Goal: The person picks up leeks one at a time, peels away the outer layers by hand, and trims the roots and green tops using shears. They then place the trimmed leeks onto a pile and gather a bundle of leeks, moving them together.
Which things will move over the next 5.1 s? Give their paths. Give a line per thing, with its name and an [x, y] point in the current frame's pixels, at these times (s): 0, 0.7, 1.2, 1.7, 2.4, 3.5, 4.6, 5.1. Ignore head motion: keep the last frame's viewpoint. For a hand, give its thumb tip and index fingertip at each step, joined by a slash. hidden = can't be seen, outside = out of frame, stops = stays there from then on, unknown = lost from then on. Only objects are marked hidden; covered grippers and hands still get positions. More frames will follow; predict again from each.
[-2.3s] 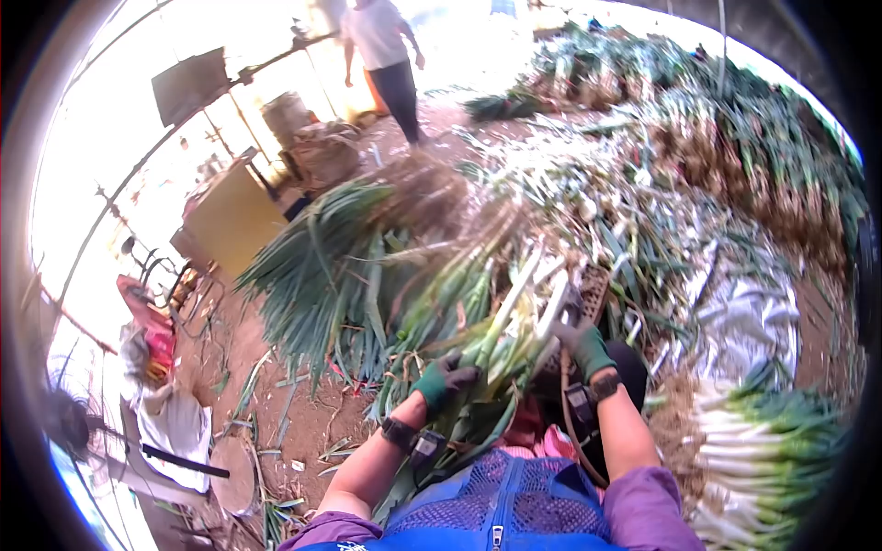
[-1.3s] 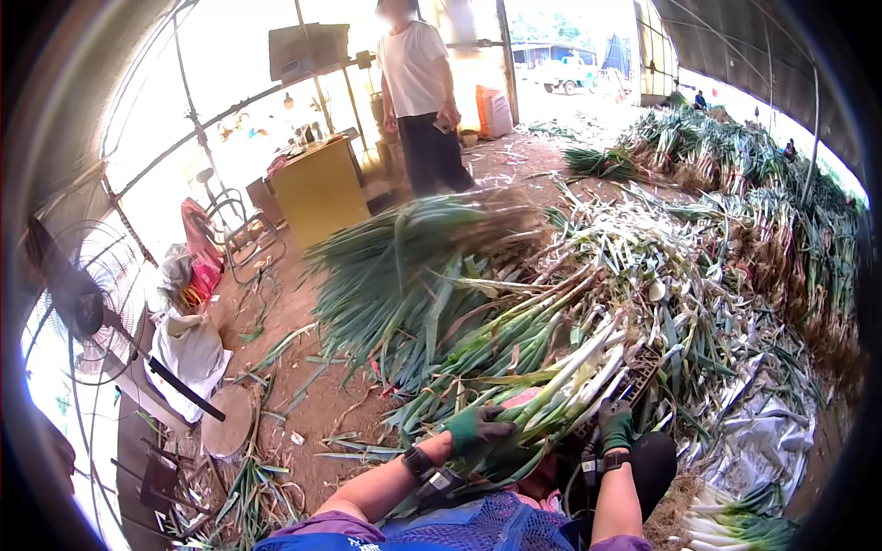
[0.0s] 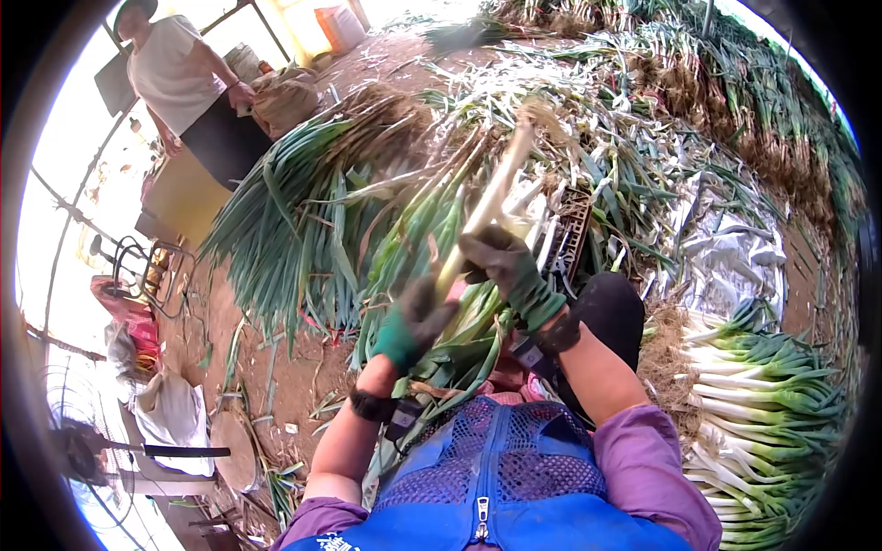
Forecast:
bunch of thick leeks: [471, 237] [454, 273] [515, 266] [453, 222] [455, 213] [428, 216] [304, 246] [232, 208]
left hand: [451, 299]/[447, 282] [441, 315]/[442, 313] [505, 293]/[497, 283] [458, 234]/[454, 239] [456, 235]/[452, 222] [447, 258]/[458, 232] [307, 212]/[311, 212] [170, 133]/[188, 119]
right hand: [468, 242]/[466, 249] [539, 223]/[532, 216] [706, 190]/[709, 187] [711, 296]/[710, 304] [516, 239]/[521, 241] [580, 120]/[563, 114] [666, 391]/[673, 395] [465, 149]/[444, 89]

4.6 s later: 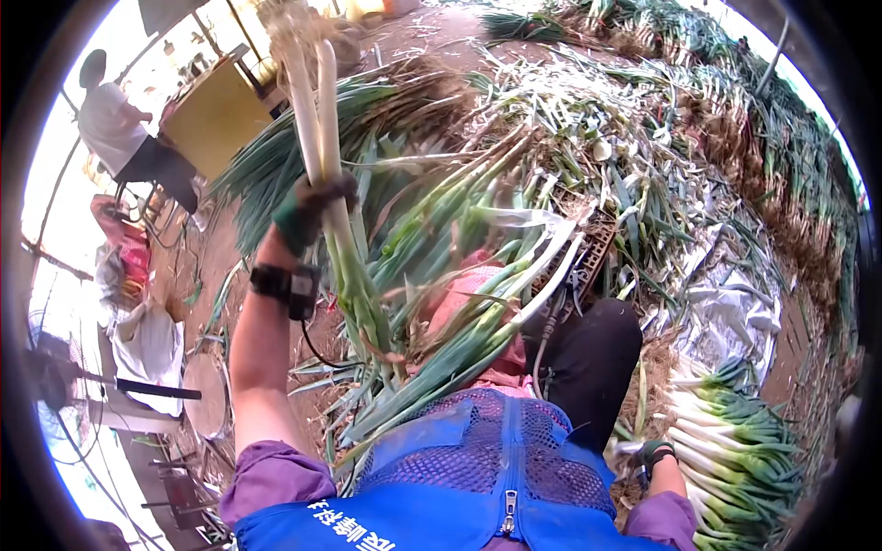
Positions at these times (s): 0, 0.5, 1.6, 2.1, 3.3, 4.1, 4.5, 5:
bunch of thick leeks: [335, 214] [273, 163] [278, 116] [294, 133] [345, 118] [307, 140] [319, 126] [321, 136]
left hand: [347, 178]/[349, 178] [217, 58]/[242, 47] [203, 26]/[199, 46] [263, 38]/[231, 52] [313, 33]/[288, 37] [264, 31]/[262, 36] [286, 29]/[276, 40] [274, 42]/[275, 47]
right hand: [644, 427]/[648, 432] [541, 161]/[535, 92] [530, 197]/[532, 195] [542, 182]/[530, 201] [372, 311]/[375, 320] [433, 261]/[427, 224] [423, 223]/[441, 179] [446, 244]/[439, 208]

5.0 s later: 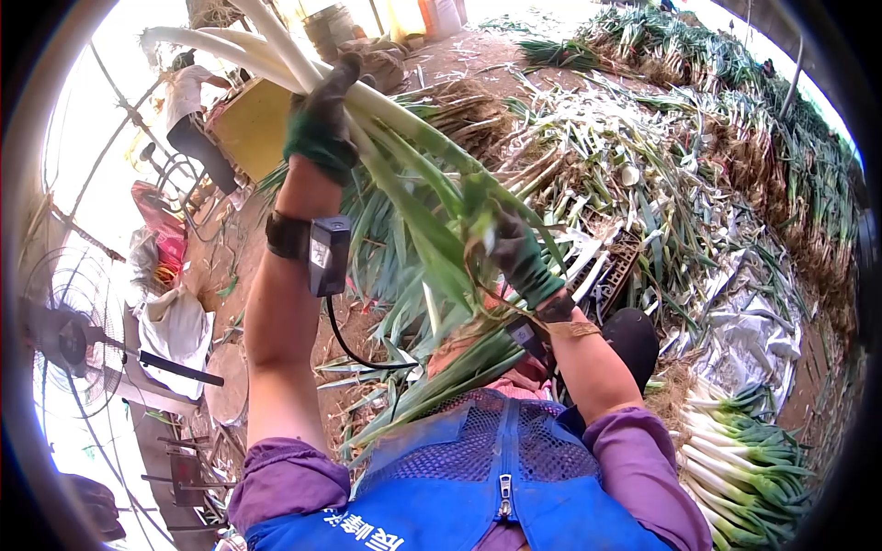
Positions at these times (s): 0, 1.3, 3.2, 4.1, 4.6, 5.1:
bunch of thick leeks: [383, 138] [253, 183] outside [711, 533] hidden hidden
bunch of slender leeks: [475, 365] [475, 365] [475, 365] [586, 304] [587, 297] [613, 285]
left hand: [351, 56]/[348, 61] [228, 115]/[232, 115] [586, 302]/[587, 289] [563, 303]/[553, 288] [568, 303]/[565, 297] [561, 312]/[566, 310]
right hand: [481, 240]/[477, 209] [687, 484]/[700, 475] [712, 531]/[704, 530] [705, 513]/[693, 529] [733, 441]/[729, 442] [628, 254]/[614, 261]

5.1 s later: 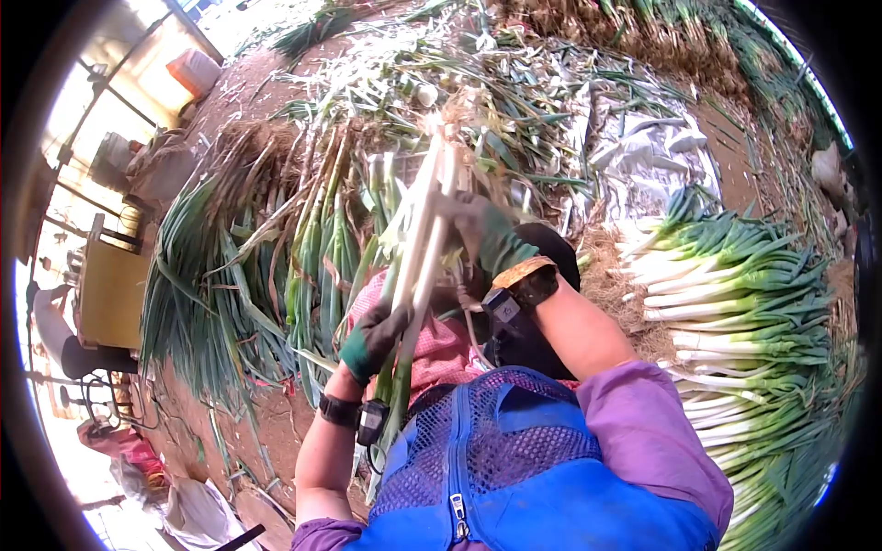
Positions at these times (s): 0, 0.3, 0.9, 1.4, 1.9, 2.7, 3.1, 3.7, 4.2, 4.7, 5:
bunch of slender leeks: [413, 275] [403, 267] [425, 276] [378, 267] [329, 271] [514, 277] [821, 323] [740, 431] hidden hidden hidden
metal trimming tool with hose: [459, 248] [459, 248] [459, 248] [459, 248] [459, 248] [459, 248] [459, 248] [459, 248] [459, 248] [419, 207] [459, 239]
left hand: [407, 311]/[416, 299] [411, 317]/[403, 286] [418, 351]/[418, 322] [389, 302]/[387, 289] [339, 286]/[340, 279] [448, 306]/[450, 266] [415, 262]/[414, 249] [460, 321]/[461, 314] [451, 303]/[459, 301] [444, 318]/[437, 305] [327, 267]/[336, 235]
right hand: [429, 206]/[426, 218] [438, 187]/[445, 182] [555, 98]/[554, 99] [655, 284]/[643, 297] [559, 111]/[568, 97] [578, 258]/[567, 243] [803, 348]/[804, 347] [726, 426]/[726, 439] [730, 332]/[750, 330] [402, 254]/[410, 217] [437, 273]/[458, 240]

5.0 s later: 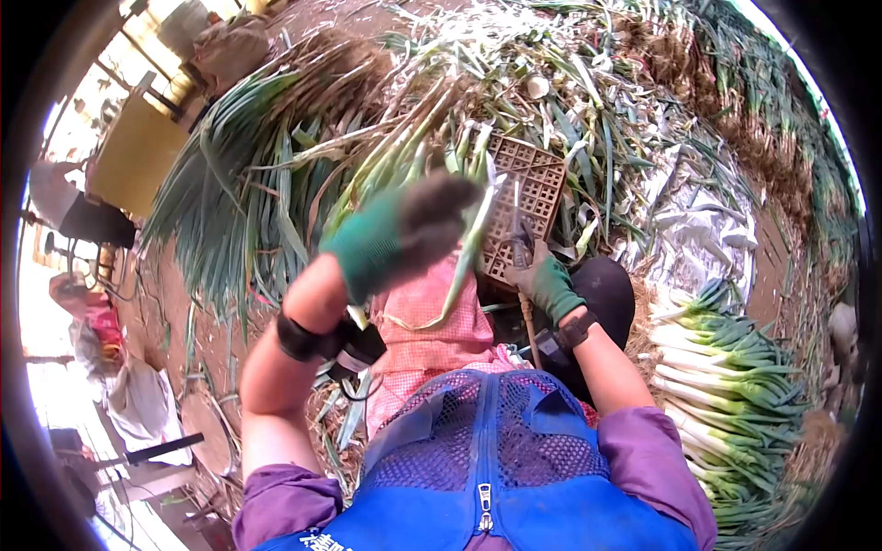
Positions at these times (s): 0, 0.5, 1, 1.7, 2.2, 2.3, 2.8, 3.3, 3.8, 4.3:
metal trimming tool with hose: [520, 237] hidden hidden hidden [519, 255] [519, 258] [518, 263] [522, 262] [506, 287] [501, 256]
pair of leeks with loose skins: hidden hidden hidden hidden hidden [405, 143] [388, 166] [464, 238] [478, 241] [479, 245]
left hand: [468, 238]/[479, 204] [592, 357]/[650, 291] [614, 358]/[667, 295] [579, 359]/[633, 294] [421, 120]/[432, 79] [384, 142]/[377, 124] [381, 195]/[367, 188] [463, 274]/[441, 234] [476, 270]/[459, 247] [476, 275]/[462, 247]
right hand: [509, 269]/[536, 245] [508, 273]/[530, 245] [526, 294]/[543, 262] [529, 294]/[544, 261] [513, 283]/[531, 252] [512, 284]/[530, 253] [512, 287]/[535, 257] [518, 293]/[522, 275] [516, 332]/[522, 320] [508, 284]/[515, 282]

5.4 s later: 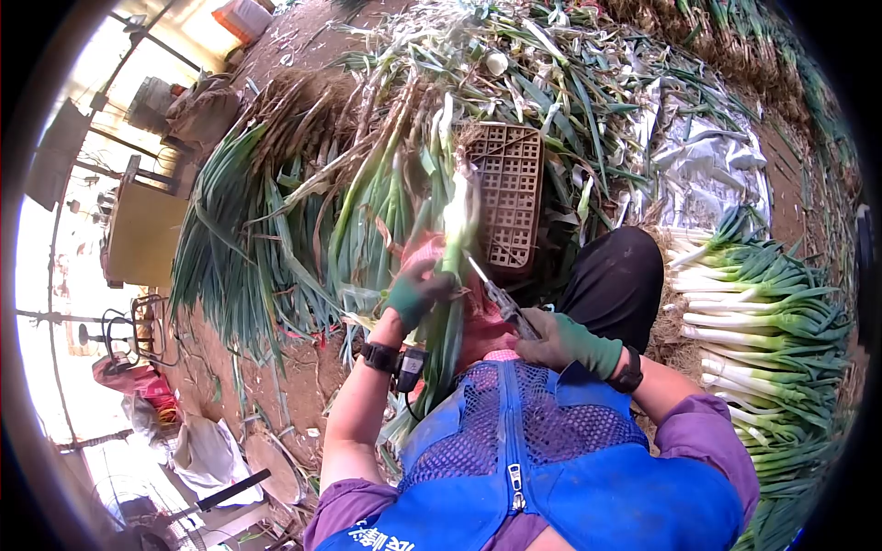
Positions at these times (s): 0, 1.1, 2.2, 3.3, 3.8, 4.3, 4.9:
metal trimming tool with hose: [502, 300] [490, 292] [515, 246] [513, 223] [515, 239] [518, 248] [515, 246]
pair of leeks with loose skins: [455, 248] [435, 238] [471, 279] [462, 269] [470, 275] [457, 268] [457, 268]
left hand: [452, 276]/[445, 261] [437, 254]/[440, 253] [474, 309]/[463, 301] [455, 293]/[462, 298] [467, 286]/[457, 292] [358, 208]/[334, 205] [367, 222]/[351, 216]
right hand: [515, 344]/[525, 332] [507, 330]/[509, 312] [510, 264]/[523, 258] [503, 241]/[519, 238] [515, 267]/[524, 265] [517, 283]/[541, 247] [516, 282]/[540, 250]

